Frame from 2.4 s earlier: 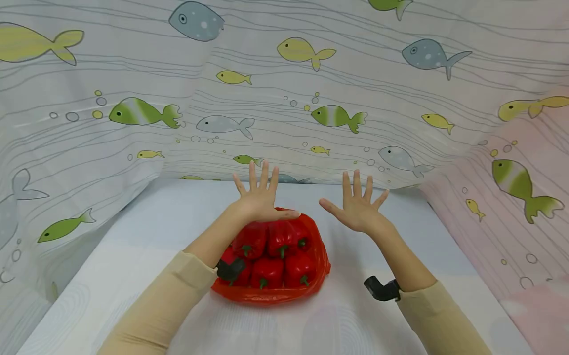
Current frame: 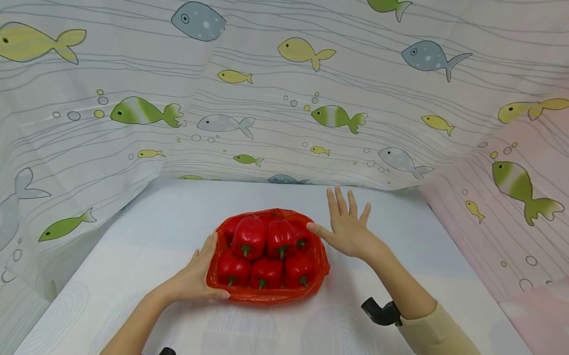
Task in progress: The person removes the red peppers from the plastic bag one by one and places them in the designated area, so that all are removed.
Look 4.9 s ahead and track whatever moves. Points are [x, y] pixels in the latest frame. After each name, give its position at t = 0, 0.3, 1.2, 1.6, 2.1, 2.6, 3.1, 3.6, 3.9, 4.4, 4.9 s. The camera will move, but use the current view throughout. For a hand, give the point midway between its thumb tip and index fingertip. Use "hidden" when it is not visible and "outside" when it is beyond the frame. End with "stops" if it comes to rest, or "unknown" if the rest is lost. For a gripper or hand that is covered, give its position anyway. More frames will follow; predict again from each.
red bell pepper: [281, 238] [281, 238] [281, 238] [281, 238] [277, 235] [277, 235] [279, 222] [278, 212] [285, 203] [307, 198] [327, 197]

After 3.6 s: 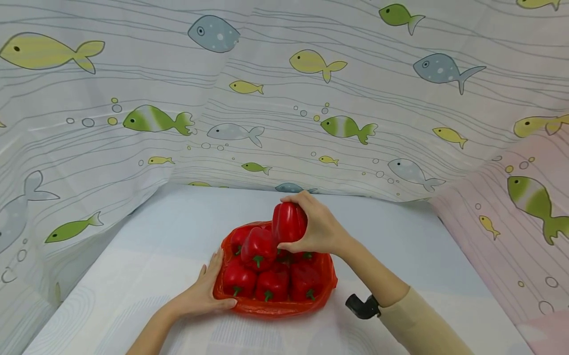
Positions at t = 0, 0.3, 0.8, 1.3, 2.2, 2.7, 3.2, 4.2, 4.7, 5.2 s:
red bell pepper: [289, 223] [296, 215] [318, 209] [339, 209] [367, 213] [366, 225] [354, 234] [348, 235] stops
right hand: [276, 224] [284, 216] [305, 211] [327, 210] [357, 214] [356, 225] [343, 234] [336, 232] [338, 230] [345, 223]

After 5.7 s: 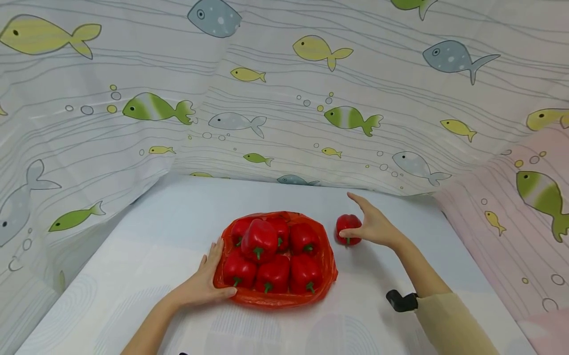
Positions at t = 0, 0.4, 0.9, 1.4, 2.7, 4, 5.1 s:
red bell pepper: [260, 241] [260, 241] [260, 241] [260, 241] [258, 239] [272, 217] [318, 215]
right hand: [339, 213] [323, 211] [300, 212] [277, 216] [246, 233] [262, 216] [308, 213]

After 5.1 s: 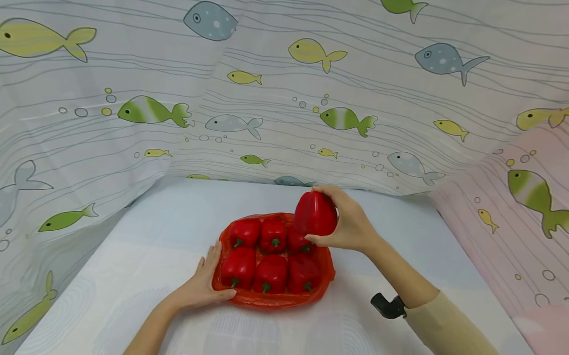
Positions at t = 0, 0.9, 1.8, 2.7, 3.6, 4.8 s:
red bell pepper: [316, 215] [349, 225] [351, 257] [347, 255] [346, 248] [346, 248]
right hand: [306, 214] [342, 226] [340, 257] [340, 254] [333, 242] [281, 250]

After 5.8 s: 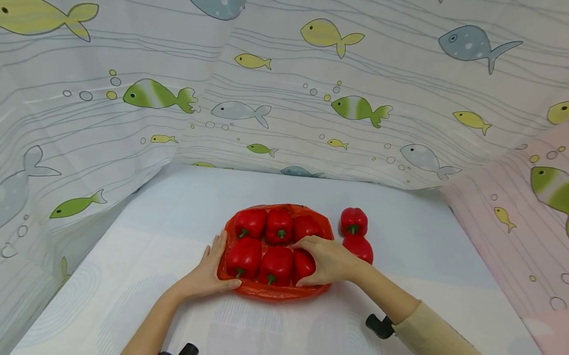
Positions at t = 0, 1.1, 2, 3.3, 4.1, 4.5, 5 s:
red bell pepper: [305, 265] [309, 254] [314, 239] [360, 252] [365, 293] [361, 299] [360, 301]
right hand: [289, 268] [294, 254] [302, 240] [350, 254] [351, 294] [345, 301] [342, 300]

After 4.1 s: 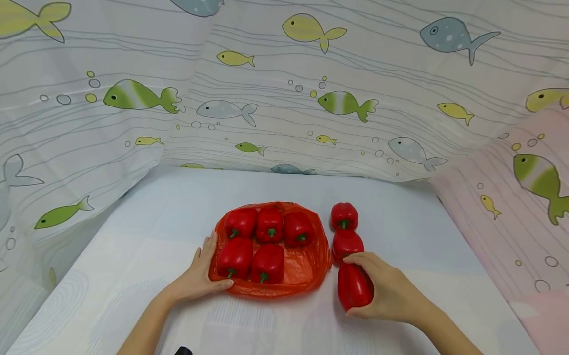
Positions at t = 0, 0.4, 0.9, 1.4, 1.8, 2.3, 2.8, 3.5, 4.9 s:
red bell pepper: [355, 287] [351, 293] [350, 294] [351, 293] [351, 300] stops
right hand: [341, 288] [336, 295] [333, 295] [335, 289] [335, 272] [327, 260] [306, 254] [273, 250] [257, 259]

